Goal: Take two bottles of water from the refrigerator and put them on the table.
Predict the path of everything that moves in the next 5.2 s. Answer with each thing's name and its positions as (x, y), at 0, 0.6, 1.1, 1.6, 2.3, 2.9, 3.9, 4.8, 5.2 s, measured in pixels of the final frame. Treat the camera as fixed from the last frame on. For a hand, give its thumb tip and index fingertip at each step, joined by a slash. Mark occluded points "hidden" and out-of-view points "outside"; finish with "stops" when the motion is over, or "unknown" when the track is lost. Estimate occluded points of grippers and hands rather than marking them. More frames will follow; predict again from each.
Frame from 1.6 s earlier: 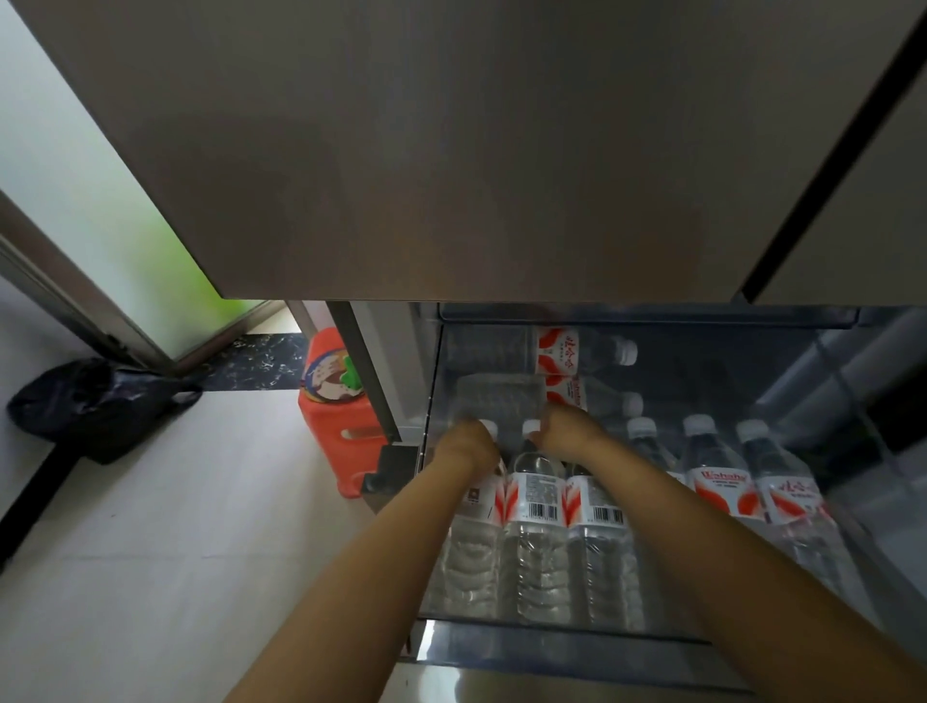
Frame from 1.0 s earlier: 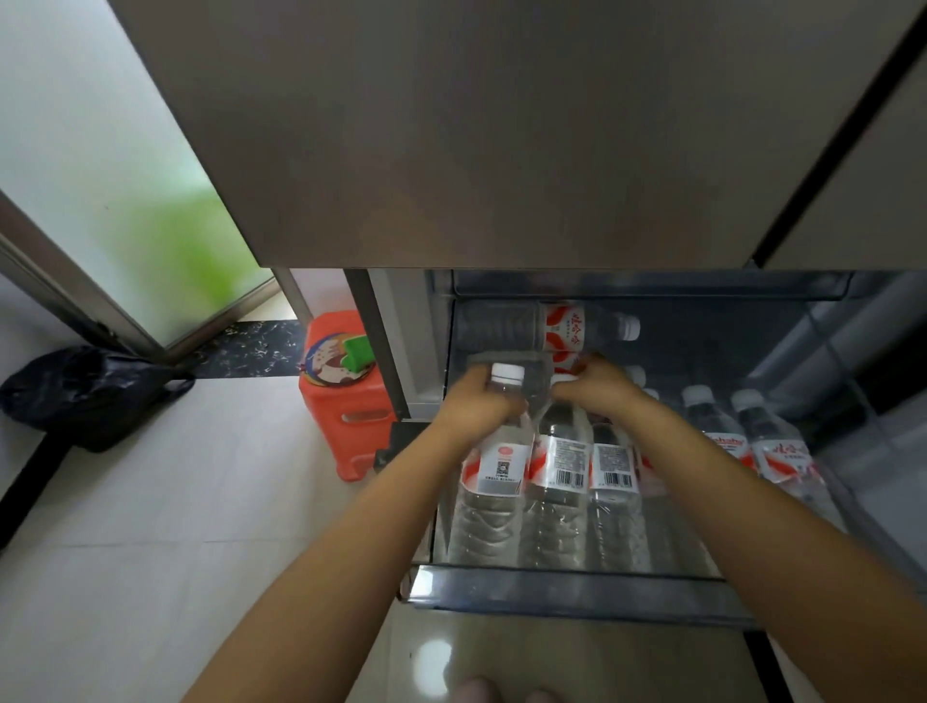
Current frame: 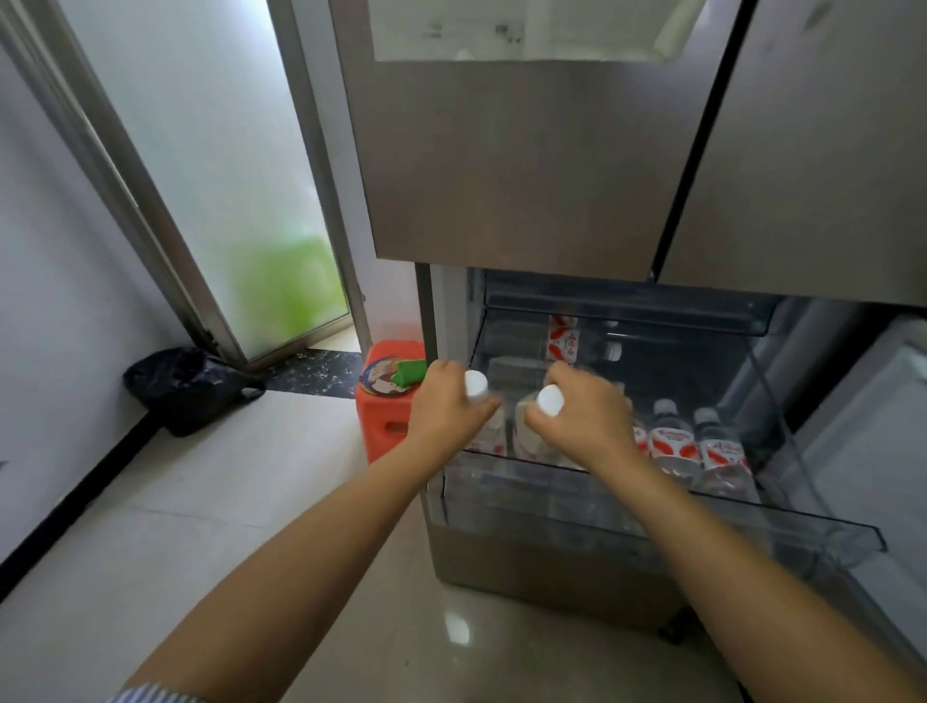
clear water bottle with red label: (485, 428) (164, 560) hidden hidden hidden hidden hidden hidden hidden
clear water bottle with red label: (536, 431) (356, 508) outside hidden hidden hidden hidden hidden hidden
left hand: (498, 390)/(467, 370) (137, 427)/(74, 454) unknown
right hand: (526, 396)/(541, 385) (273, 419)/(308, 410) unknown

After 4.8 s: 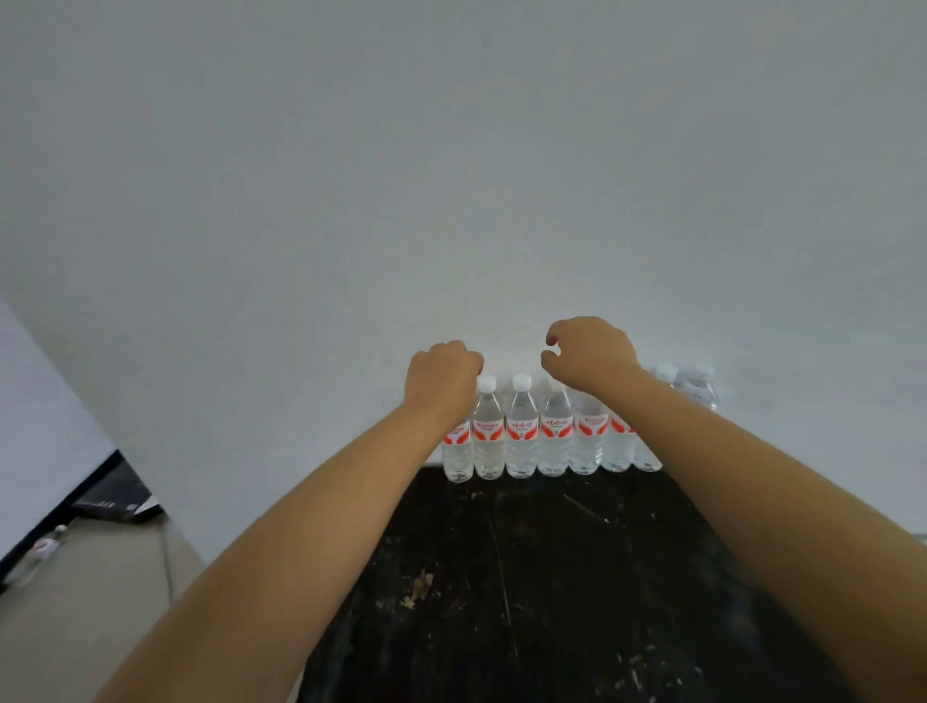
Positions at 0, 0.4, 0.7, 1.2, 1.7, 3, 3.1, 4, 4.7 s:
left hand: (454, 371)/(471, 361) (647, 480)/(664, 450) outside unknown
right hand: (550, 347)/(549, 339) (806, 494)/(804, 447) unknown

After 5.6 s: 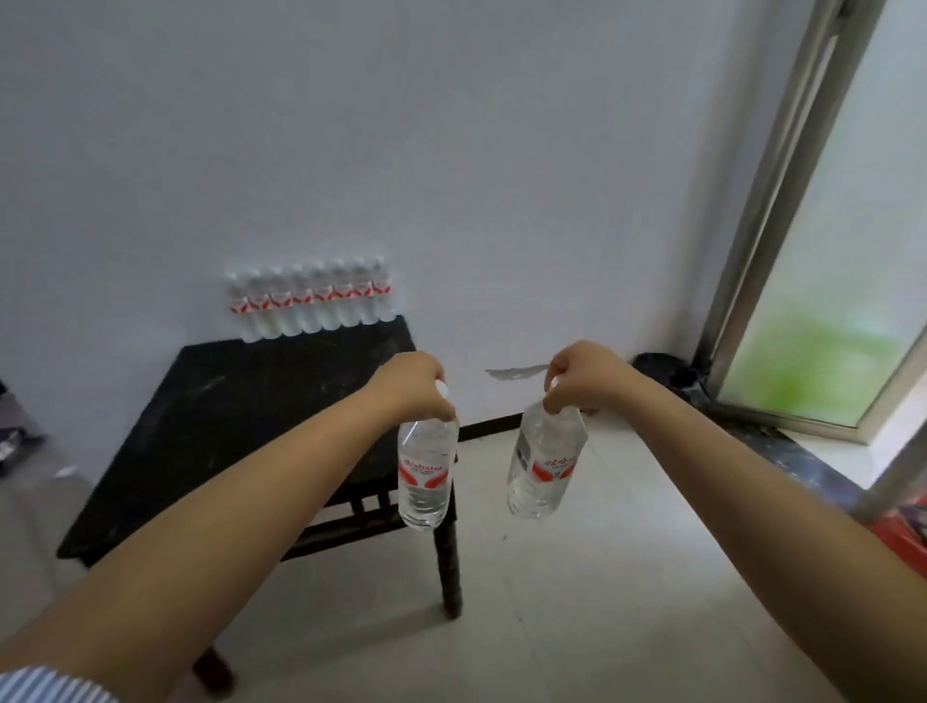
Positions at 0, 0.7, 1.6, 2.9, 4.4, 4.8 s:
clear water bottle with red label: (426, 464) (183, 410) (300, 284) (359, 286) (332, 259) hidden
clear water bottle with red label: (547, 457) (290, 376) (351, 284) (376, 281) (347, 257) hidden
left hand: (460, 411)/(446, 392) (199, 370)/(196, 360) (313, 275)/(309, 272) (362, 274)/(360, 274) (419, 264)/(422, 267) (600, 331)/(608, 337)
right hand: (547, 410)/(545, 400) (287, 340)/(292, 339) (357, 277)/(363, 274) (379, 275)/(376, 272) (469, 262)/(472, 251) (661, 344)/(678, 326)

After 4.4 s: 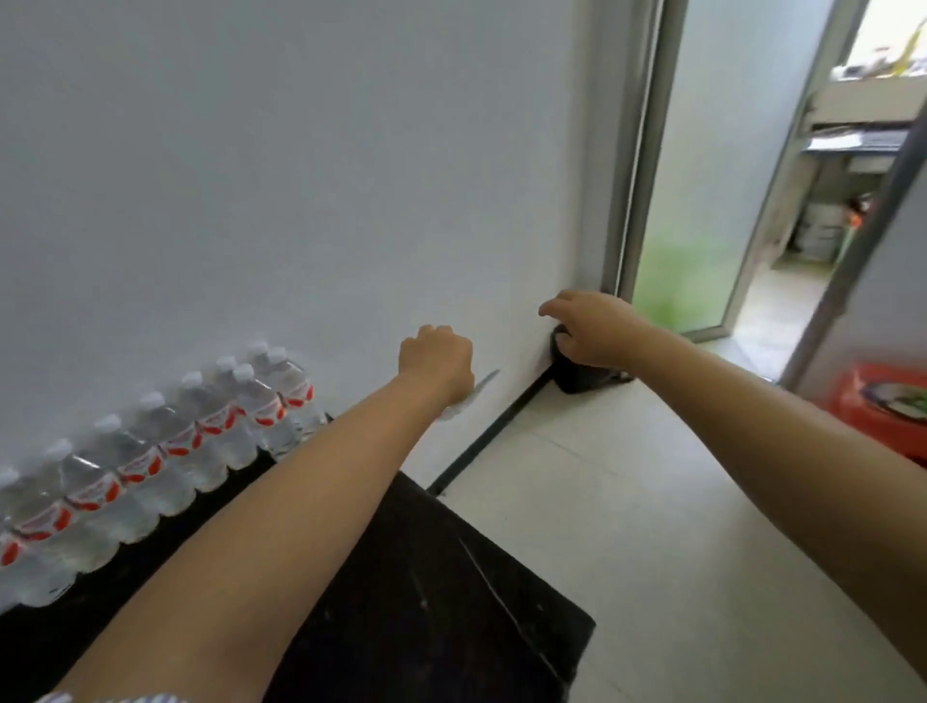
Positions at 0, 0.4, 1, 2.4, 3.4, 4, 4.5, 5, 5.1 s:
clear water bottle with red label: hidden hidden hidden outside outside outside outside (450, 629) (391, 605)
left hand: (456, 358)/(450, 357) (911, 390)/(890, 388) outside outside outside outside outside outside outside
right hand: (558, 328)/(535, 304) outside outside outside outside outside outside (378, 581)/(360, 577) (324, 551)/(319, 551)

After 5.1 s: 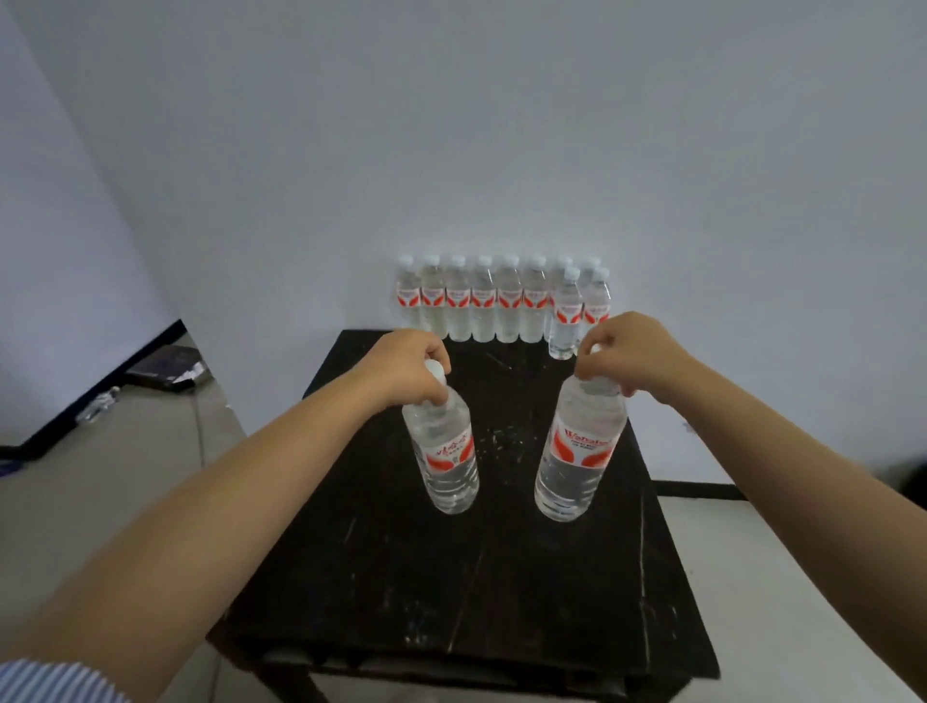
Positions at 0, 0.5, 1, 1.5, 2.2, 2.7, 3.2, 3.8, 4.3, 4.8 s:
clear water bottle with red label: (442, 442) (434, 341) (485, 316) (507, 313) (510, 314) (510, 315) (510, 315) (510, 315) hidden hidden
clear water bottle with red label: (581, 441) (524, 346) (525, 319) (534, 315) (536, 314) (536, 314) (536, 314) (536, 314) hidden hidden
left hand: (446, 398)/(451, 372) (441, 306)/(452, 294) (491, 286)/(499, 278) (510, 282)/(521, 277) (516, 283)/(523, 278) (496, 249)/(502, 240) (482, 232)/(492, 232) outside unknown
right hand: (573, 365)/(569, 366) (521, 315)/(524, 303) (526, 291)/(523, 286) (539, 282)/(533, 279) (540, 281)/(532, 272) (565, 246)/(565, 247) (565, 233)/(569, 226) outside unknown

